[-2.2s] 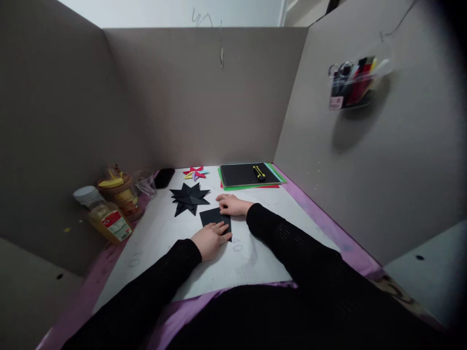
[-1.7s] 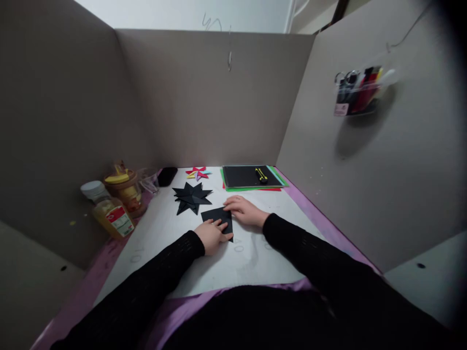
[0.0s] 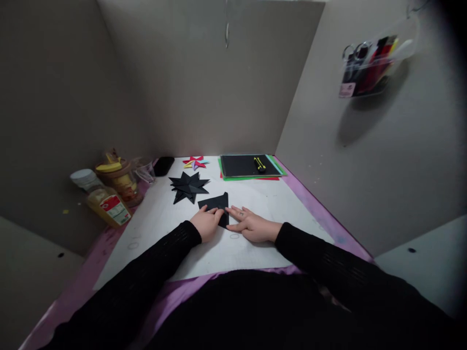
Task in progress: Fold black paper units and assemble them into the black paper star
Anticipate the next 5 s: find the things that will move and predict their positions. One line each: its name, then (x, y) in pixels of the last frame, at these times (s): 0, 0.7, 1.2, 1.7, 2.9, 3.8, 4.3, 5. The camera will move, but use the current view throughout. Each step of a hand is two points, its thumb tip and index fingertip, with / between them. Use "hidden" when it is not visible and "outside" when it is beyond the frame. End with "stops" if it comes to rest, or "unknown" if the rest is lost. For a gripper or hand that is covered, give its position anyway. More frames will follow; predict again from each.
left hand: (216, 225)/(223, 212) (214, 227)/(222, 213) (203, 216)/(213, 199) (201, 209)/(200, 197) (214, 215)/(213, 216) (219, 207)/(214, 209) stops
right hand: (238, 229)/(224, 229) (234, 212)/(223, 209) (237, 195)/(232, 184) (230, 222)/(222, 214) (240, 227)/(230, 232) (235, 231)/(222, 221) (235, 231)/(222, 218) (239, 232)/(226, 225)

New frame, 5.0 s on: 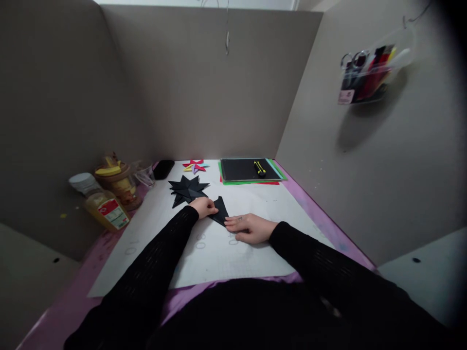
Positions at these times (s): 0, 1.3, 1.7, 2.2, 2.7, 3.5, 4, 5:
left hand: (218, 210)/(213, 211) (214, 214)/(210, 215) (212, 215)/(208, 216) (211, 210)/(208, 213) (209, 213)/(207, 215) (210, 214)/(205, 216) (211, 213)/(204, 216) (210, 215)/(203, 209)
right hand: (238, 238)/(226, 231) (236, 220)/(235, 224) (240, 221)/(239, 224) (235, 232)/(223, 219) (224, 229)/(214, 213) (225, 233)/(213, 221) (225, 234)/(213, 221) (227, 241)/(212, 222)

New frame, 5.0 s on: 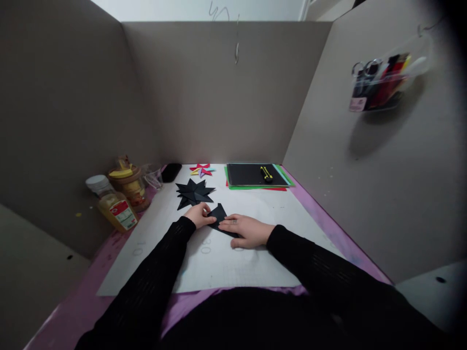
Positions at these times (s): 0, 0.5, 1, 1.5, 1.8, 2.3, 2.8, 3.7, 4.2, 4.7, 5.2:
black folded paper unit: (218, 217) (217, 218) (220, 217) (222, 219) (224, 224) (224, 224) (223, 221) (222, 221) (223, 212) (232, 229) (229, 232)
left hand: (216, 219)/(209, 213) (202, 218)/(195, 211) (214, 220)/(218, 222) (219, 220)/(214, 219) (220, 220)/(213, 218) (220, 220)/(214, 218) (220, 220)/(214, 218) (213, 215)/(212, 216) (221, 214)/(223, 202) (233, 213)/(227, 216) (230, 210)/(226, 218)
right hand: (232, 247)/(218, 227) (233, 247)/(218, 227) (233, 247)/(218, 227) (234, 244)/(219, 225) (242, 230)/(223, 214) (238, 227)/(219, 225) (246, 238)/(228, 237) (231, 238)/(234, 227) (236, 220)/(234, 221) (236, 209)/(239, 215) (235, 216)/(239, 220)

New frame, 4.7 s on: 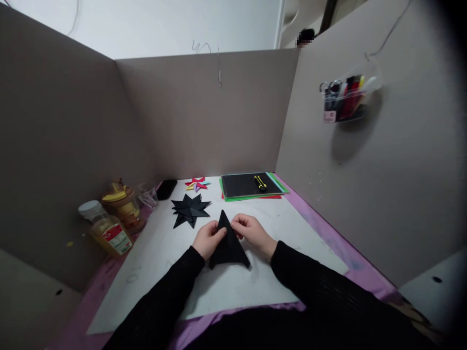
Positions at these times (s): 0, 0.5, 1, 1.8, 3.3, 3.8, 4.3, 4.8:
black folded paper unit: (228, 245) (226, 249) (228, 258) (220, 231) (228, 256) (227, 262) stops
left hand: (228, 228)/(223, 232) (225, 225)/(222, 234) (229, 230)/(227, 238) (217, 239)/(221, 235) (226, 233)/(227, 239) stops
right hand: (230, 224)/(234, 229) (230, 231)/(234, 235) (232, 222)/(233, 226) (228, 242)/(227, 237) (231, 228)/(231, 227) (231, 227)/(231, 229) (232, 227)/(232, 230) (231, 223)/(230, 228)

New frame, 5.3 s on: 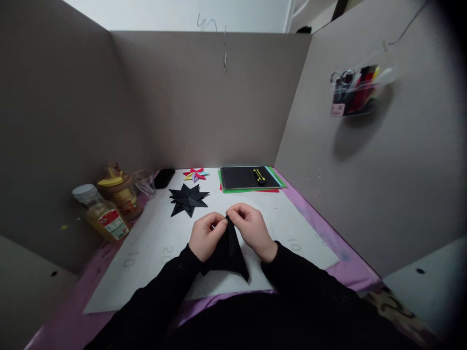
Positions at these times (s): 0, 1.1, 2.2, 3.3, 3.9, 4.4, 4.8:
left hand: (227, 220)/(226, 227) (224, 217)/(223, 223) (226, 221)/(225, 225) (230, 229)/(224, 222) (230, 232)/(223, 221) (234, 239)/(227, 223) (235, 237)/(224, 221)
right hand: (229, 212)/(228, 216) (227, 220)/(231, 222) (228, 223)/(234, 226) (228, 220)/(231, 223) (232, 219)/(233, 226) (235, 216)/(235, 224) (231, 221)/(232, 226)

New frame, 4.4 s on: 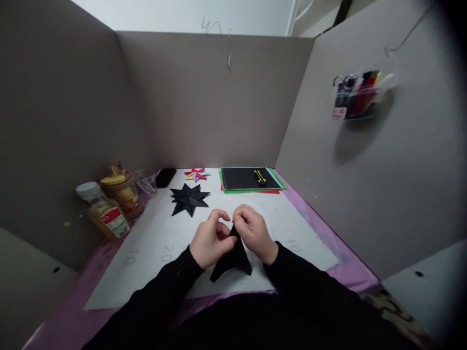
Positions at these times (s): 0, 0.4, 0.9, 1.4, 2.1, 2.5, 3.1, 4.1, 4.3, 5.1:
black folded paper unit: (234, 256) (234, 259) (225, 223) (222, 215) (220, 214) (229, 227) (227, 239) (221, 236) (229, 232) (225, 221)
left hand: (235, 239)/(229, 223) (236, 237)/(226, 221) (217, 214)/(207, 205) (219, 232)/(222, 233) (223, 237)/(228, 237) (222, 231)/(227, 229) (224, 222)/(220, 224) (224, 216)/(219, 205) (229, 224)/(226, 224) (226, 222)/(224, 216)
right hand: (237, 216)/(236, 224) (233, 220)/(233, 225) (239, 207)/(237, 206) (233, 238)/(232, 234) (235, 242)/(236, 238) (231, 237)/(224, 223) (228, 222)/(232, 227) (224, 218)/(230, 222) (231, 208)/(235, 212) (227, 220)/(239, 224)

